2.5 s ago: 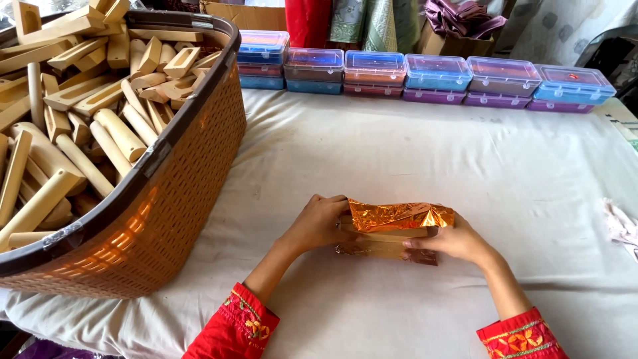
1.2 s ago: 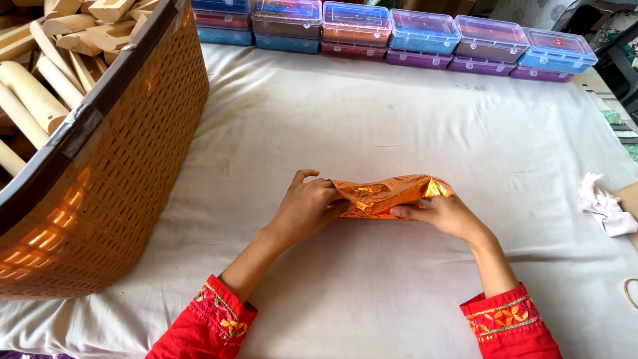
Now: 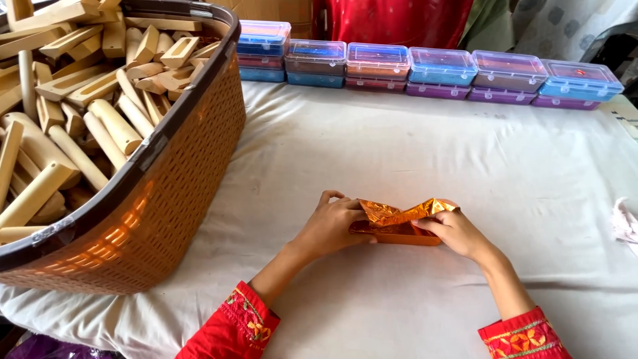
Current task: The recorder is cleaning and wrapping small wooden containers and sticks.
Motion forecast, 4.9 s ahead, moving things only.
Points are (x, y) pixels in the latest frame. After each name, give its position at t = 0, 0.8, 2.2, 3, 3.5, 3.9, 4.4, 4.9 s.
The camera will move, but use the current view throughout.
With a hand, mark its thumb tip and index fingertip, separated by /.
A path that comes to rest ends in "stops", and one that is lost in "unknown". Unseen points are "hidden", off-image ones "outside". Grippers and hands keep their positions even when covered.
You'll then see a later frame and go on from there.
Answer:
wooden container in orange foil: (399, 222) (395, 216) (392, 206) (391, 202) (390, 209) (392, 210) (395, 210) (395, 217)
left hand: (375, 244)/(370, 223) (374, 241)/(375, 214) (350, 209)/(349, 202) (354, 201)/(338, 193) (350, 201)/(360, 180) (351, 206)/(365, 197) (369, 220)/(374, 201) (371, 217)/(373, 202)
right hand: (417, 221)/(427, 236) (410, 240)/(415, 216) (426, 209)/(425, 200) (427, 202)/(444, 189) (425, 205)/(429, 182) (418, 221)/(414, 199) (423, 217)/(412, 206) (421, 216)/(413, 207)

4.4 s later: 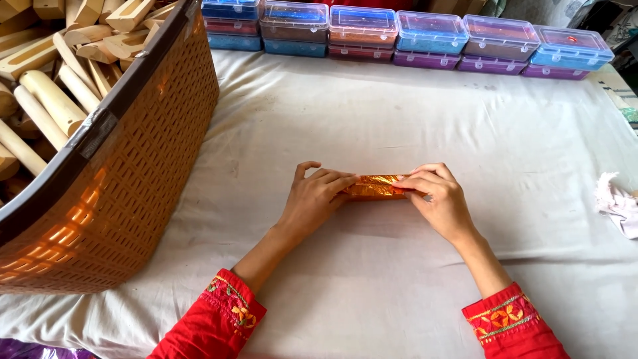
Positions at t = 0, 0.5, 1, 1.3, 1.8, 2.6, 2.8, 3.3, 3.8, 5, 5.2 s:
wooden container in orange foil: (378, 186) (378, 193) (377, 190) (376, 188) (375, 188) (317, 142) (313, 143) (310, 146) (307, 147) (297, 143) (297, 143)
left hand: (352, 197)/(356, 177) (354, 195)/(355, 179) (357, 204)/(358, 180) (356, 197)/(354, 174) (352, 202)/(351, 180) (311, 161)/(298, 153) (305, 159)/(289, 151) (301, 155)/(287, 156) (294, 155)/(276, 147) (310, 170)/(278, 130) (310, 164)/(284, 129)
right hand: (406, 192)/(396, 182) (404, 192)/(396, 183) (397, 195)/(396, 181) (394, 200)/(393, 180) (396, 193)/(394, 177) (394, 189)/(394, 164) (391, 190)/(390, 166) (391, 192)/(388, 168) (389, 194)/(386, 170) (440, 174)/(446, 147) (581, 176)/(600, 155)

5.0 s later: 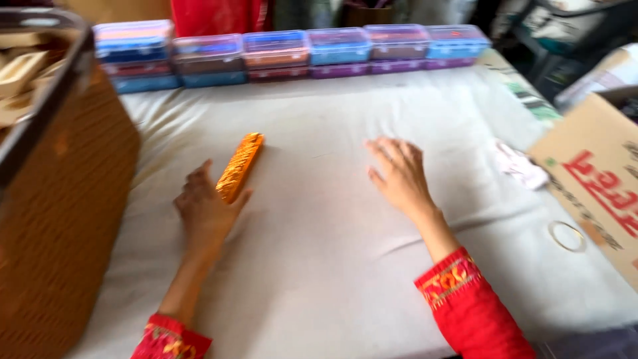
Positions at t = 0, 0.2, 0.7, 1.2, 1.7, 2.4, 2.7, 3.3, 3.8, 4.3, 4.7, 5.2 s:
small white cloth: (520, 166) (520, 166) (412, 150) (358, 167) (361, 161) (349, 153) (352, 154) (352, 158) (357, 157) (355, 157) (339, 151) (326, 168)
grooved wooden container half: hidden hidden hidden hidden hidden hidden hidden outside (224, 117) (319, 184) stops
grooved wooden container half: hidden hidden hidden hidden hidden hidden hidden outside (217, 102) (301, 170) (296, 169) (296, 169)
left hand: (250, 192)/(207, 160) (247, 187)/(213, 158) (292, 226)/(284, 185) (276, 358)/(280, 338) outside (4, 123)/outside outside outside (158, 108)/(161, 92) (293, 195)/(289, 187) (303, 206)/(299, 179) (305, 207)/(300, 173)
right hand: (370, 169)/(369, 143) (487, 144)/(496, 124) (416, 161)/(421, 152) (365, 173)/(369, 165) (369, 170)/(372, 161) (361, 166)/(366, 161) (361, 167)/(367, 163) (361, 165)/(366, 161) (362, 167)/(365, 160) (370, 167)/(369, 159) (368, 157)/(358, 145) (354, 173)/(346, 166)

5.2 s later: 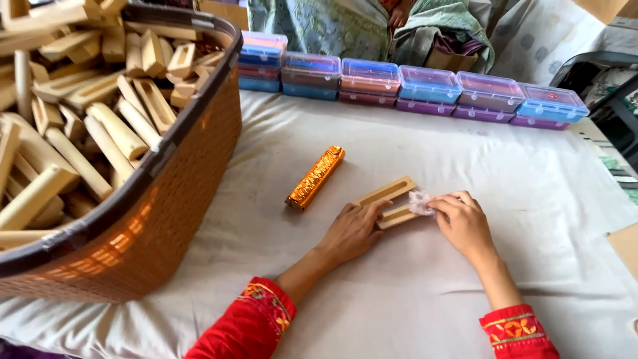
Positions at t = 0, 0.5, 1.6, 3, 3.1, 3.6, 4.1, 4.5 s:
small white cloth: (421, 203) (395, 220) (379, 221) (423, 207) (420, 207) (418, 212) stops
grooved wooden container half: (402, 215) hidden (417, 216) (406, 223) stops
left hand: (384, 235)/(388, 202) (388, 245)/(387, 209) (383, 239)/(379, 202) (390, 245)/(381, 218) stops
right hand: (437, 215)/(430, 206) (411, 230)/(409, 219) (397, 233)/(386, 223) (427, 223)/(423, 217) (431, 222)/(424, 217) (423, 222)/(421, 217) (430, 220)/(427, 217) (421, 225)/(421, 219)

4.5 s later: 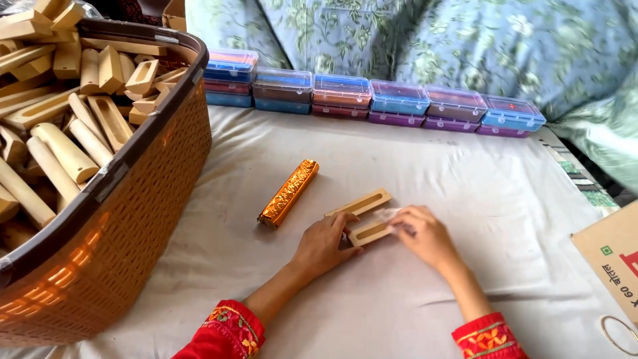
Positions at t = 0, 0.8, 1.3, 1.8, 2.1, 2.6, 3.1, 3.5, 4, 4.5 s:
small white cloth: (391, 218) (356, 231) (357, 231) (357, 230) (392, 216) (396, 216) (394, 223) (403, 226) (405, 225) (392, 229)
grooved wooden container half: (376, 231) (391, 223) (392, 222) (393, 222) (376, 230) stops
right hand: (393, 230)/(393, 224) (367, 242)/(358, 233) (371, 243)/(363, 231) (365, 240)/(359, 233) (400, 223)/(392, 217) (400, 225)/(392, 219) (401, 224)/(393, 219) (400, 233)/(394, 225) (402, 229)/(397, 225) (393, 232)/(386, 225)

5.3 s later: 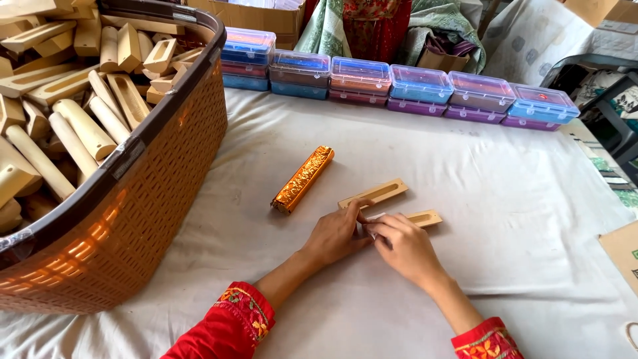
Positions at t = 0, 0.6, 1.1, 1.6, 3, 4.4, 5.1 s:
small white cloth: (372, 231) (376, 233) (373, 236) (374, 230) (416, 231) (405, 224) (388, 245)
grooved wooden container half: (411, 220) (413, 220) (413, 215) (412, 217) (395, 226) (393, 227) (405, 220)
left hand: (372, 241)/(367, 205) (366, 228)/(365, 222) (371, 238)/(360, 228) (373, 240)/(367, 217) (377, 244)/(364, 229) stops
right hand: (379, 235)/(374, 228) (385, 235)/(374, 218) (376, 239)/(374, 226) (384, 239)/(374, 226) (413, 234)/(399, 219) (411, 231)/(400, 222) (384, 247)/(372, 234)

